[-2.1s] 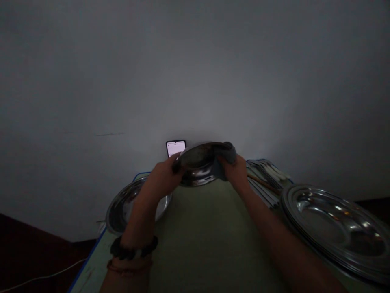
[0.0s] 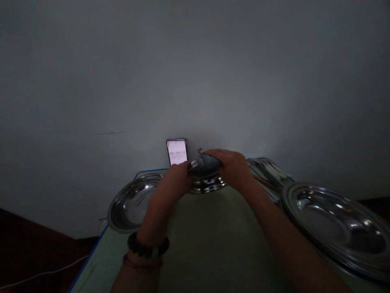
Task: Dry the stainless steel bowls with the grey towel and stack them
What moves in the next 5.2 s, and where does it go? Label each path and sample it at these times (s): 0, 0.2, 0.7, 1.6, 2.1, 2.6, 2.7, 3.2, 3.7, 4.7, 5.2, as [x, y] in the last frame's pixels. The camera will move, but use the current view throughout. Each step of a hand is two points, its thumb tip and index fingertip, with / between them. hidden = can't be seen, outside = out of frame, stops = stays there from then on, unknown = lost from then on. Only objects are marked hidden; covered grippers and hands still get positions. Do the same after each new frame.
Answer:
small stainless steel bowl: [207, 177] [207, 175] [204, 170] [208, 183] [204, 148] [199, 149] [200, 163] [208, 171] [209, 133] [202, 179] [197, 137]
grey towel: [207, 162] [208, 161] [218, 171] [208, 160] [235, 144] [226, 149] [227, 150] [230, 146] [233, 145] [218, 148] [221, 151]
left hand: [190, 171]/[194, 170] [189, 173]/[194, 169] [184, 171]/[189, 171] [196, 169]/[203, 164] [185, 145]/[189, 144] [183, 148]/[183, 136] [187, 150]/[189, 138] [197, 147]/[205, 143] [183, 136]/[184, 124] [204, 155]/[206, 146] [166, 137]/[174, 129]
right hand: [221, 163]/[203, 153] [222, 162]/[206, 152] [215, 167]/[213, 172] [217, 161]/[207, 157] [229, 141]/[226, 147] [218, 150]/[219, 148] [220, 151]/[221, 151] [224, 147]/[224, 146] [225, 142]/[226, 140] [218, 154]/[213, 148] [215, 149]/[216, 146]

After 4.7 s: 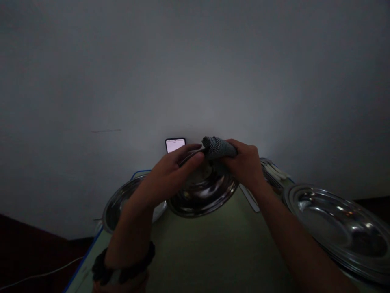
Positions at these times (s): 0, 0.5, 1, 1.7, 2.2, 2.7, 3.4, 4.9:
small stainless steel bowl: [202, 181] [197, 137] [193, 141] [190, 153] [201, 159] [197, 155] [189, 149] [189, 158]
grey towel: [218, 148] [221, 151] [232, 142] [233, 155] [232, 149] [211, 162] [201, 165] [212, 165]
left hand: [205, 155]/[206, 146] [164, 137]/[173, 128] [161, 137]/[167, 126] [171, 137]/[173, 135] [183, 141]/[186, 139] unknown
right hand: [218, 154]/[214, 148] [215, 150]/[216, 146] [230, 139]/[241, 138] [237, 141]/[230, 135] [246, 138]/[230, 133] [206, 158]/[208, 146] [189, 179]/[189, 164] [211, 171]/[206, 172]

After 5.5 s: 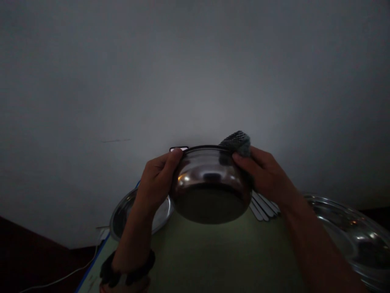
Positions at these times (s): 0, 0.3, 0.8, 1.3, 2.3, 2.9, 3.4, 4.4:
small stainless steel bowl: [211, 183] [215, 198] [207, 199] [211, 158] [203, 158] [214, 202] [200, 157] [194, 156]
grey towel: [237, 144] [216, 169] [222, 179] [246, 153] [237, 158] [230, 169] [235, 159] hidden
left hand: [183, 152]/[182, 175] [209, 170]/[204, 186] [196, 162]/[193, 180] [172, 148]/[183, 155] [169, 157]/[182, 155] [202, 164]/[202, 182] [168, 157]/[177, 151] [165, 159]/[172, 153]
right hand: [230, 157]/[228, 167] [215, 165]/[213, 181] [217, 171]/[220, 182] [248, 135]/[231, 142] [243, 141]/[224, 144] [220, 159]/[218, 174] [243, 143]/[226, 142] unknown

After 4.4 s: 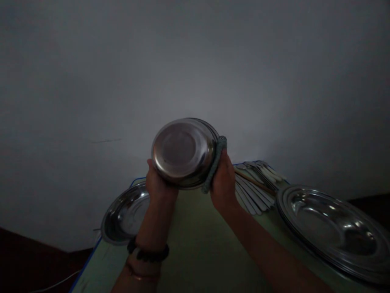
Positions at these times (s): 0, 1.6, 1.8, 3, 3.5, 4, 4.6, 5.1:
small stainless steel bowl: [186, 154] [197, 155] [199, 178] hidden [201, 177] [182, 147] [192, 148] [206, 160]
grey towel: hidden [233, 154] [228, 158] [199, 145] [214, 147] [209, 147] [204, 146] [229, 143]

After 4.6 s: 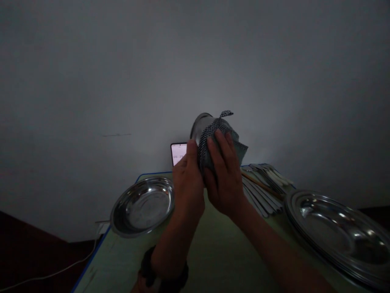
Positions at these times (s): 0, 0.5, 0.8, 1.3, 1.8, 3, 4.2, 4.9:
small stainless steel bowl: [206, 145] [220, 157] [197, 144] [224, 171] [209, 171] [196, 152] [198, 158] [207, 164]
grey towel: [221, 143] [243, 142] [226, 141] [234, 149] [248, 147] [206, 169] [225, 161] [207, 162]
left hand: [194, 140]/[210, 151] [192, 137]/[206, 151] [166, 137]/[192, 130] [216, 147]/[220, 171] [218, 191]/[212, 198] [167, 144]/[174, 140] [178, 141]/[184, 133] [191, 144]/[195, 135]
right hand: [207, 171]/[208, 140] [249, 140]/[238, 124] [231, 153]/[230, 127] [239, 144]/[227, 130] [259, 133]/[246, 137] [190, 181]/[180, 179] [210, 175]/[206, 159] [202, 173]/[207, 152]

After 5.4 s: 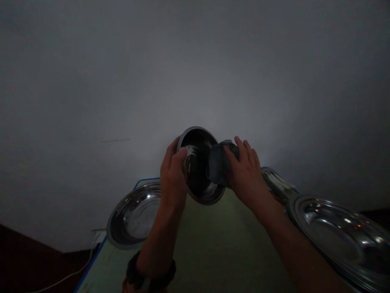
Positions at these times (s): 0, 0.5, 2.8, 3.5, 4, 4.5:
small stainless steel bowl: [201, 165] [210, 176] [193, 152] [210, 157] [220, 162] [231, 166]
grey towel: [222, 163] [232, 153] [220, 175] [231, 154] [222, 163] [228, 157]
left hand: [184, 147]/[186, 136] [186, 150]/[195, 150] unknown
right hand: [230, 167]/[223, 149] [224, 159]/[232, 145] [216, 161]/[214, 167] [239, 145]/[229, 146] [226, 150]/[227, 146] [209, 166]/[216, 144]

